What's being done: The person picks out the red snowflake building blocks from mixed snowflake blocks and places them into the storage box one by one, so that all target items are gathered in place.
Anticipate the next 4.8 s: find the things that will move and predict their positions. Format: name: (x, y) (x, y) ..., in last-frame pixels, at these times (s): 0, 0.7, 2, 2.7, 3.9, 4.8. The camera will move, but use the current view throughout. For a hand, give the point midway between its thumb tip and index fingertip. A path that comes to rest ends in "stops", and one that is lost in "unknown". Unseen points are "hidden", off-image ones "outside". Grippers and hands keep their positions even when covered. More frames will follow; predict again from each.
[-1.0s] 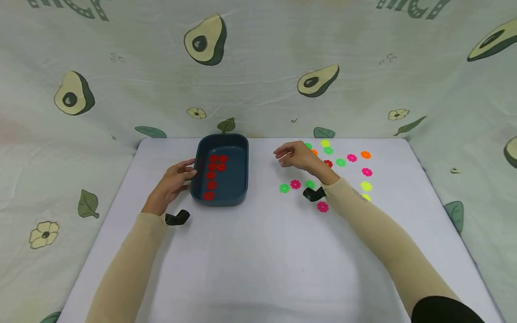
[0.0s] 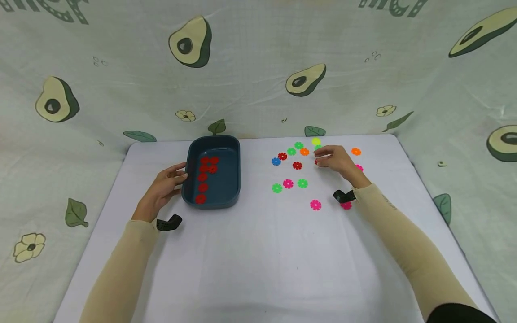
red snowflake block: (317, 162) (317, 162) (315, 164) (292, 161) (244, 159) (213, 165)
right hand: (319, 158) (324, 160) (319, 162) (297, 159) (246, 159) (214, 165)

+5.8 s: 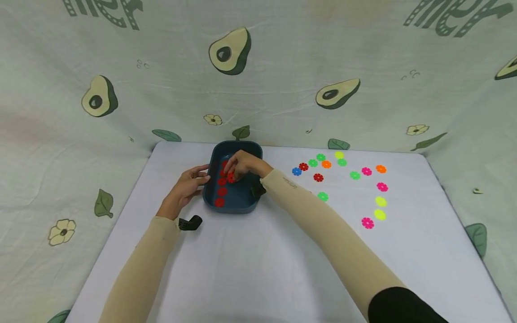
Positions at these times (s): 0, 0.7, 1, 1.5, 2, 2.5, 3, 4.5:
right hand: (231, 177) (234, 180) (233, 178) (242, 167) (271, 164) (301, 168) (324, 172) (323, 175)

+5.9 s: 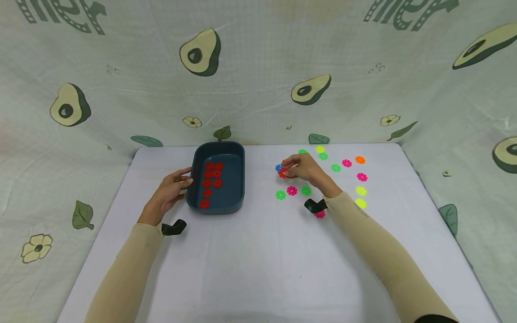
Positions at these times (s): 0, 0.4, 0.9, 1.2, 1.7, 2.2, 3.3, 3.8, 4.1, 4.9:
red snowflake block: (283, 173) (269, 170) (251, 169) (239, 171) (221, 178) (214, 183) (217, 191) stops
right hand: (286, 170) (271, 168) (253, 167) (239, 170) (221, 177) (212, 182) (215, 190) (215, 190) (218, 187) (247, 169)

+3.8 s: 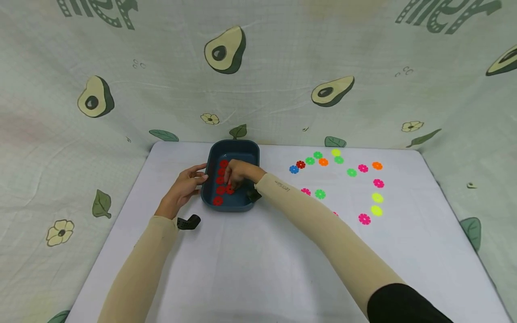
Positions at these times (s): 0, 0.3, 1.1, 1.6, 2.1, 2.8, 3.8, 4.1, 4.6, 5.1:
red snowflake block: (301, 164) (301, 164) (301, 164) (301, 164) (301, 164) (301, 164) (302, 165) (295, 164) (274, 165) (253, 173)
right hand: (230, 187) (233, 184) (264, 168) (294, 162) (307, 162) (306, 163) (305, 162) (297, 163) (276, 165) (253, 171)

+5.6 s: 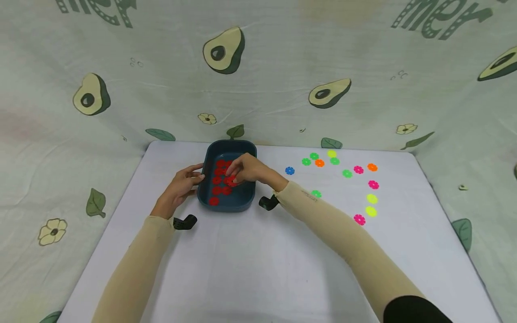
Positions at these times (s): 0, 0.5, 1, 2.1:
red snowflake block: (231, 180) (225, 189) (226, 194) (225, 199)
right hand: (232, 179) (224, 189) (224, 194) (222, 197)

